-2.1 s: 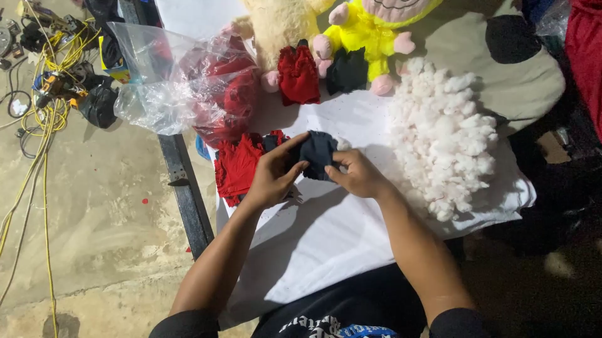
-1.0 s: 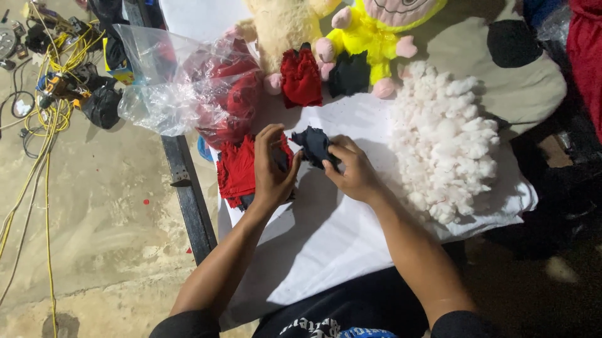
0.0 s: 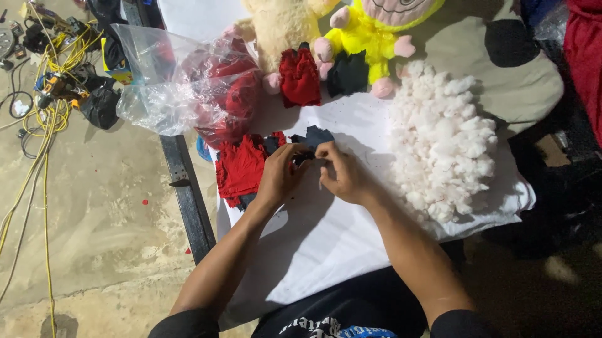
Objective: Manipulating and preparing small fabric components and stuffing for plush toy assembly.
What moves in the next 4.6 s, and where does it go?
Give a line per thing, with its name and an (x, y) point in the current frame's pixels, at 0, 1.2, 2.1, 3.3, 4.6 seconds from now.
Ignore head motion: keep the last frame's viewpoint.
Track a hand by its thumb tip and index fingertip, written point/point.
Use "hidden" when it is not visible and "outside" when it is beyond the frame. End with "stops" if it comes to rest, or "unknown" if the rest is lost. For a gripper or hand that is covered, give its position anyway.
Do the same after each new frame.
dark navy fabric pouch: (312, 144) (307, 147) (310, 150) (309, 149) (312, 160)
small white stuffing tuft: hidden (338, 153) (329, 158) (315, 162) hidden
right hand: (324, 169)/(318, 156) (325, 155)/(327, 152) (325, 155)/(315, 153) (319, 163)/(313, 156) (321, 161)/(319, 161)

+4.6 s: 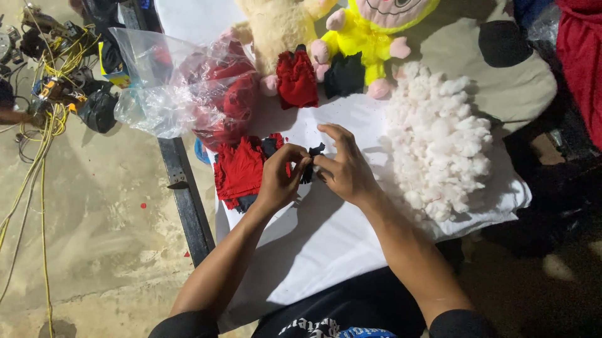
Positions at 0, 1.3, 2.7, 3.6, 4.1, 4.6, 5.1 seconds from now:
left hand: (309, 158)/(309, 156) (299, 154)/(302, 152) (295, 156)/(288, 144) (306, 167)/(309, 147) (306, 170)/(305, 141) (305, 166)/(303, 142) (309, 170)/(308, 147)
right hand: (319, 163)/(318, 162) (307, 172)/(309, 160) (308, 183)/(313, 183) (318, 173)/(330, 185) (313, 179)/(322, 187) (308, 173)/(317, 178) (311, 170)/(329, 179)

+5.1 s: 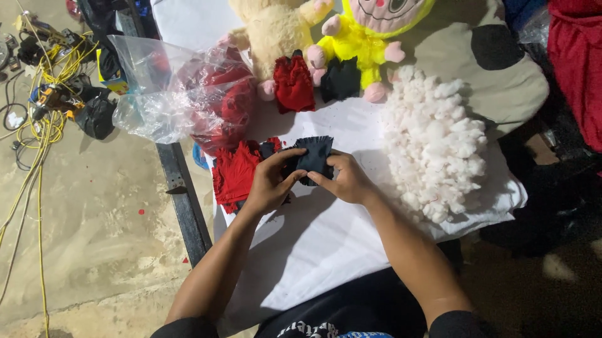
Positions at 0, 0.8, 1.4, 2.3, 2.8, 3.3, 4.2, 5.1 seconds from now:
dark navy fabric pouch: (312, 159) (296, 156) (302, 147) (306, 156) (307, 161) (311, 159) stops
small white stuffing tuft: hidden hidden hidden hidden (324, 165) (315, 170) (318, 174) (315, 177)
left hand: (306, 172)/(305, 150) (311, 169)/(293, 169) (303, 168)/(300, 158) (298, 169)/(300, 159) (298, 169)/(301, 159) (308, 174)/(307, 166) (312, 175)/(315, 169) (311, 175)/(312, 169)
right hand: (308, 172)/(326, 181) (307, 184)/(308, 181) (317, 175)/(315, 165) (400, 149)/(389, 135) (324, 168)/(326, 161) (313, 171)/(317, 161) stops

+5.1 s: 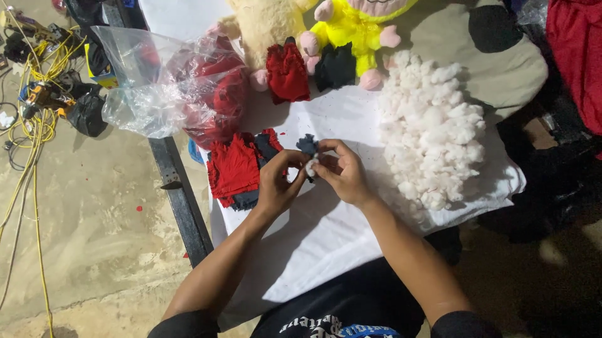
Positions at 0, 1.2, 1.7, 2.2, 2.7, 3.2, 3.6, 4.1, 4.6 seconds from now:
dark navy fabric pouch: (308, 152) (306, 168) (310, 179) (306, 180) (308, 179) (300, 182) (302, 180) (306, 161) (306, 159)
left hand: (307, 167)/(308, 160) (303, 167)/(302, 145) (309, 173)/(302, 166) (311, 169)/(309, 167) (303, 164)/(301, 163) (300, 161)/(299, 161) (309, 167)/(306, 166) (298, 162)/(298, 143) (309, 173)/(307, 145)
right hand: (313, 165)/(314, 149) (309, 168)/(310, 172) (299, 184)/(306, 165) (316, 164)/(319, 174) (306, 177)/(309, 173) (312, 179)/(308, 177) (308, 190)/(313, 188) (307, 174)/(323, 176) (310, 171)/(318, 183)

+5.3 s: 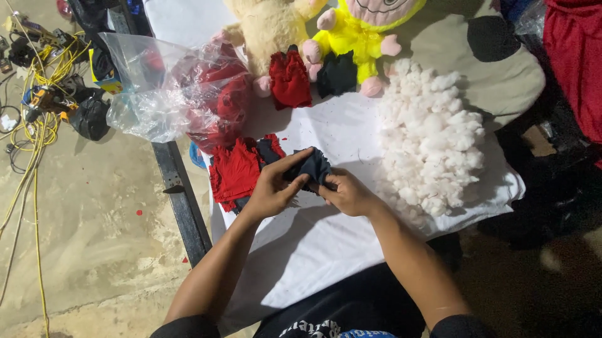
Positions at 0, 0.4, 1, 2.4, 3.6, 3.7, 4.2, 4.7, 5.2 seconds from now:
dark navy fabric pouch: (310, 168) (313, 165) (316, 168) (309, 160) (305, 162) (306, 161) (300, 155) (290, 148) (307, 155)
left hand: (309, 177)/(312, 150) (310, 177)/(309, 145) (310, 179)/(311, 146) (301, 162)/(295, 157) (301, 167)/(304, 160) (301, 166)/(305, 159) (291, 162)/(295, 151) (284, 157)/(285, 150) (300, 163)/(296, 151)
right hand: (314, 189)/(326, 202) (316, 184)/(324, 193) (320, 183)/(326, 194) (317, 173)/(316, 174) (364, 154)/(367, 129) (367, 155)/(369, 134) (338, 158)/(326, 147) (337, 181)/(330, 166) (317, 173)/(317, 165)

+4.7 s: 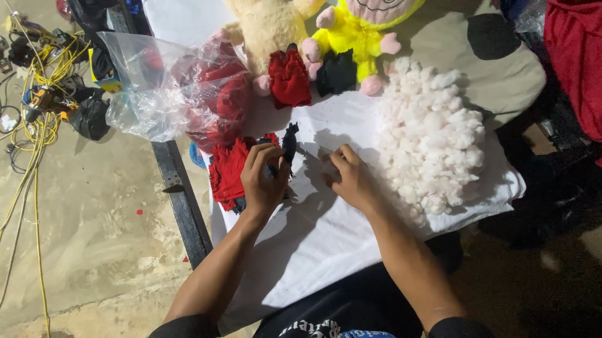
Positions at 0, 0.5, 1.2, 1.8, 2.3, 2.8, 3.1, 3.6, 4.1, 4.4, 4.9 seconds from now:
dark navy fabric pouch: (289, 147) (306, 155) (312, 163) (307, 163) (304, 165) (299, 176) (302, 182) stops
small white stuffing tuft: hidden (316, 171) (329, 171) (313, 169) hidden hidden hidden hidden hidden hidden hidden
left hand: (284, 157)/(284, 150) (299, 162)/(295, 151) (312, 172)/(307, 159) (306, 168)/(300, 156) (304, 166)/(296, 147) (294, 159)/(297, 160) (300, 164)/(303, 165) (298, 164)/(300, 166) (302, 163)/(303, 165) (304, 167)/(304, 169) (298, 162)/(300, 164)
right hand: (337, 181)/(330, 166) (316, 172)/(316, 165) (316, 165)/(321, 167) (309, 173)/(314, 166) (310, 180)/(310, 178) (310, 180)/(311, 179) (312, 188)/(326, 194) (305, 189)/(314, 189) (305, 192)/(314, 195) (303, 201)/(319, 203) (304, 193)/(307, 188)

